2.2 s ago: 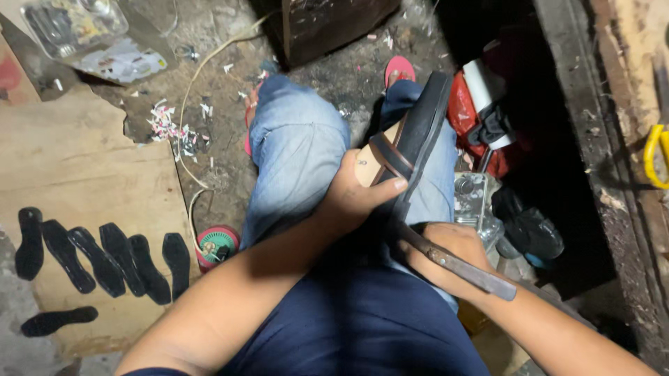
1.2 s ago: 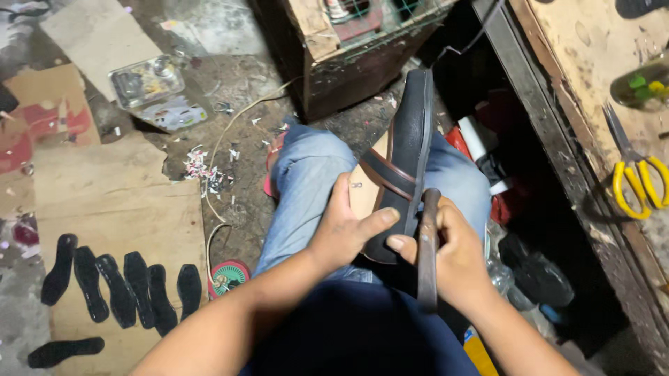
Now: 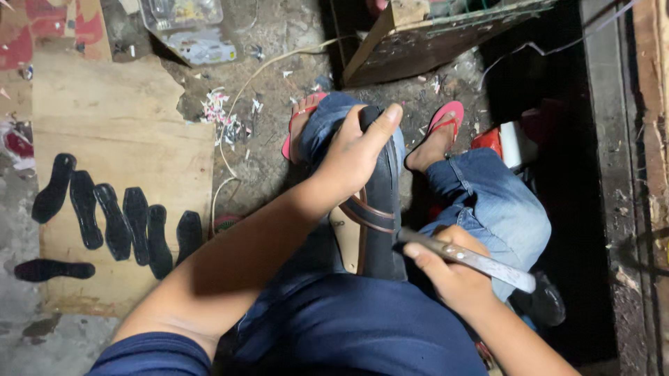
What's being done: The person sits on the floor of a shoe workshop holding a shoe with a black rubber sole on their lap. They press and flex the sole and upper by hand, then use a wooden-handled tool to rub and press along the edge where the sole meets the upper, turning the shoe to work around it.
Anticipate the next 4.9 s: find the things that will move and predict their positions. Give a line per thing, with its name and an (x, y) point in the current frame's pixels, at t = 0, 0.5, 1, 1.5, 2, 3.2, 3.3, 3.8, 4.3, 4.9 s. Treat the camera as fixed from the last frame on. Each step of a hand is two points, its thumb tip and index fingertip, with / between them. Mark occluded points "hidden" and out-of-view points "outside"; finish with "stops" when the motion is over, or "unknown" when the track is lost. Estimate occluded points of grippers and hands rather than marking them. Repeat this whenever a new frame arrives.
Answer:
black strapped shoe on a wooden last: (373, 204) (380, 207) (377, 202) (382, 201) (392, 208) (384, 185) (384, 183) (417, 189) (433, 260) (457, 260)
wooden-handled cobbler's hammer: (460, 255) (464, 205) (455, 225) (467, 195) (501, 168) (472, 121) (468, 110) (511, 172) (550, 278) (561, 277)
left hand: (398, 106)/(391, 114) (404, 112)/(388, 119) (389, 105)/(389, 122) (395, 108)/(391, 119) (413, 120)/(397, 125) (389, 95)/(391, 108) (388, 95)/(391, 106) (448, 229)/(405, 144) (450, 322)/(429, 213) (455, 301)/(492, 222)
right hand: (411, 251)/(431, 258) (415, 226)/(440, 222) (412, 218)/(436, 223) (414, 201)/(445, 204) (448, 170)/(468, 184) (427, 126)/(434, 139) (422, 112)/(431, 127) (488, 176)/(480, 189) (498, 277)/(512, 275) (525, 285)/(511, 285)

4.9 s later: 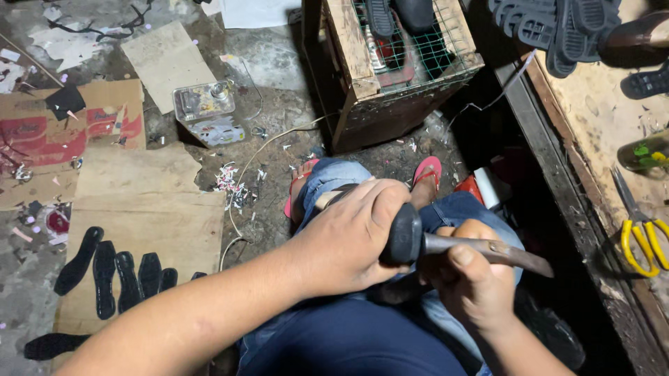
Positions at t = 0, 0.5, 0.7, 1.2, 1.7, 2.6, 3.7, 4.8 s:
black strapped shoe on a wooden last: (395, 232) (390, 245) (377, 245) (338, 235) (334, 164) (348, 176) (406, 234) (404, 218)
wooden-handled cobbler's hammer: (489, 251) (495, 267) (473, 275) (417, 314) (410, 263) (413, 223) (507, 289) (468, 202)
left hand: (405, 272)/(406, 194) (389, 281)/(401, 216) (387, 282)/(377, 207) (331, 224)/(352, 239) (349, 182)/(344, 171) (350, 200)/(350, 176) (399, 192)/(386, 179) (395, 174)/(382, 162)
right hand: (461, 258)/(460, 268) (432, 266)/(455, 273) (416, 279)/(434, 282) (370, 320)/(374, 309) (367, 261)/(382, 266) (383, 221)/(400, 236) (477, 284)/(477, 278) (430, 223)/(439, 225)

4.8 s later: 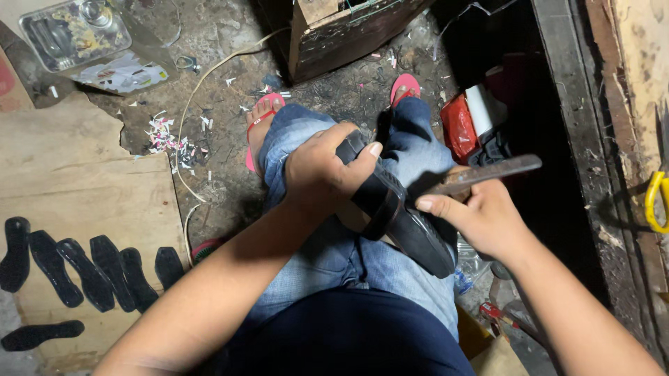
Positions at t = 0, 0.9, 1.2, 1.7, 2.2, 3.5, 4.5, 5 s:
black strapped shoe on a wooden last: (389, 209) (397, 215) (403, 211) (402, 212) (421, 204) (431, 199) (426, 207) (412, 209)
wooden-handled cobbler's hammer: (473, 178) (548, 243) (417, 226) (492, 231) (448, 210) (527, 246) (446, 209) (479, 272)
left hand: (373, 149)/(354, 127) (354, 201)/(338, 179) (357, 196)/(340, 179) (355, 191)/(340, 178) (387, 222)/(388, 176) (386, 210)/(406, 175) (389, 218)/(407, 169) (371, 229)/(363, 180)
right hand: (422, 209)/(432, 207) (466, 299)/(484, 276) (426, 269)/(445, 255) (466, 290)/(478, 264) (450, 271)/(456, 255) (503, 290)/(511, 275) (437, 262)/(448, 256) (464, 314)/(466, 285)

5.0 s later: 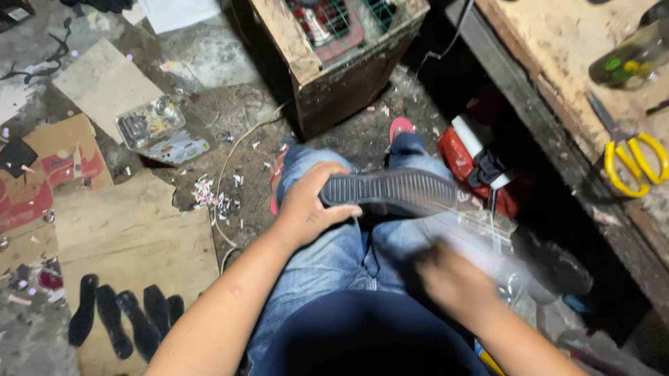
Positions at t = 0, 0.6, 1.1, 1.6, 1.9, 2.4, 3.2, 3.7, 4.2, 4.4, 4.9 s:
black strapped shoe on a wooden last: (387, 193) (383, 194) (379, 218) (371, 249) (367, 241) (363, 232) (378, 262) (389, 267) (394, 267) (392, 268) (399, 270)
wooden-handled cobbler's hammer: (444, 230) (562, 188) (581, 238) (471, 247) (446, 218) (405, 174) (488, 303) (466, 316) (472, 311) (482, 327) (475, 310)
left hand: (357, 213)/(345, 177) (356, 219)/(342, 175) (349, 204)/(346, 169) (359, 204)/(358, 192) (357, 197)/(355, 186) (359, 183)/(358, 186) (373, 216)/(359, 201) (389, 225)/(370, 201) (395, 227)/(376, 202) (395, 226)/(375, 203) (401, 229)/(379, 203)
right hand: (437, 264)/(439, 245) (436, 263)/(443, 259) (520, 286)/(522, 274) (443, 264)/(448, 262) (417, 232)/(423, 238) (380, 208)/(400, 200) (471, 316)/(475, 274) (436, 308)/(443, 284) (441, 308)/(447, 283) (440, 310)/(446, 288) (441, 305)/(444, 281)

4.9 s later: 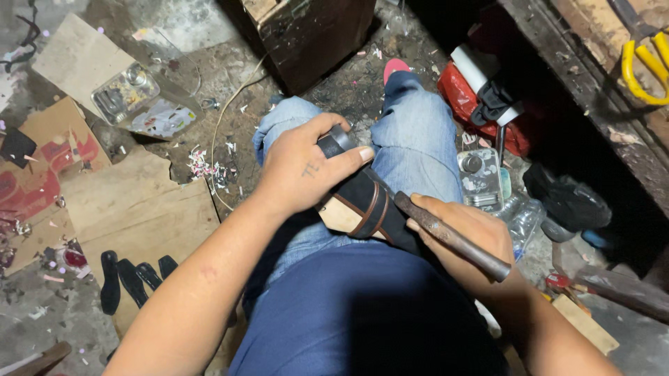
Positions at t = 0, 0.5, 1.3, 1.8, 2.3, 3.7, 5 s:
black strapped shoe on a wooden last: (369, 205) (362, 204) (364, 205) (369, 206) (370, 204) (355, 206) (366, 208)
wooden-handled cobbler's hammer: (452, 237) (458, 260) (448, 246) (454, 252) (449, 255) (443, 245) (455, 234)
left hand: (366, 159)/(344, 135) (357, 157)/(340, 138) (355, 158)/(340, 141) (359, 162)/(342, 137) (364, 162)/(345, 136) (343, 159)/(331, 146) (356, 164)/(336, 140)
right hand: (416, 236)/(418, 211) (422, 249)/(421, 222) (413, 238)/(418, 214) (418, 244)/(421, 217) (432, 247)/(420, 213) (408, 244)/(418, 240) (429, 241)/(436, 235)

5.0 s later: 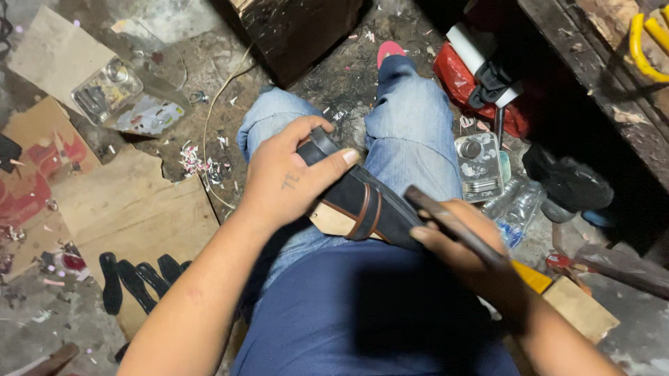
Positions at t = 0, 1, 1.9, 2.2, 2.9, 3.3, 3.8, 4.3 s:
black strapped shoe on a wooden last: (363, 206) (387, 213) (358, 203) (358, 204) (364, 203) (356, 201) (343, 194) (336, 189)
wooden-handled cobbler's hammer: (456, 228) (437, 212) (474, 239) (447, 246) (479, 235) (411, 191) (396, 189) (368, 172)
left hand: (350, 161)/(328, 135) (379, 177)/(347, 142) (327, 147)/(324, 148) (332, 151)/(323, 141) (340, 156)/(325, 136) (317, 135)/(322, 136) (312, 129)/(317, 132) (297, 118)/(312, 126)
right hand: (429, 236)/(437, 229) (412, 216)/(423, 207) (450, 259)/(459, 245) (424, 257)/(444, 252) (448, 253)/(451, 239) (382, 197)/(400, 180) (366, 195)/(366, 168) (332, 165)/(338, 146)

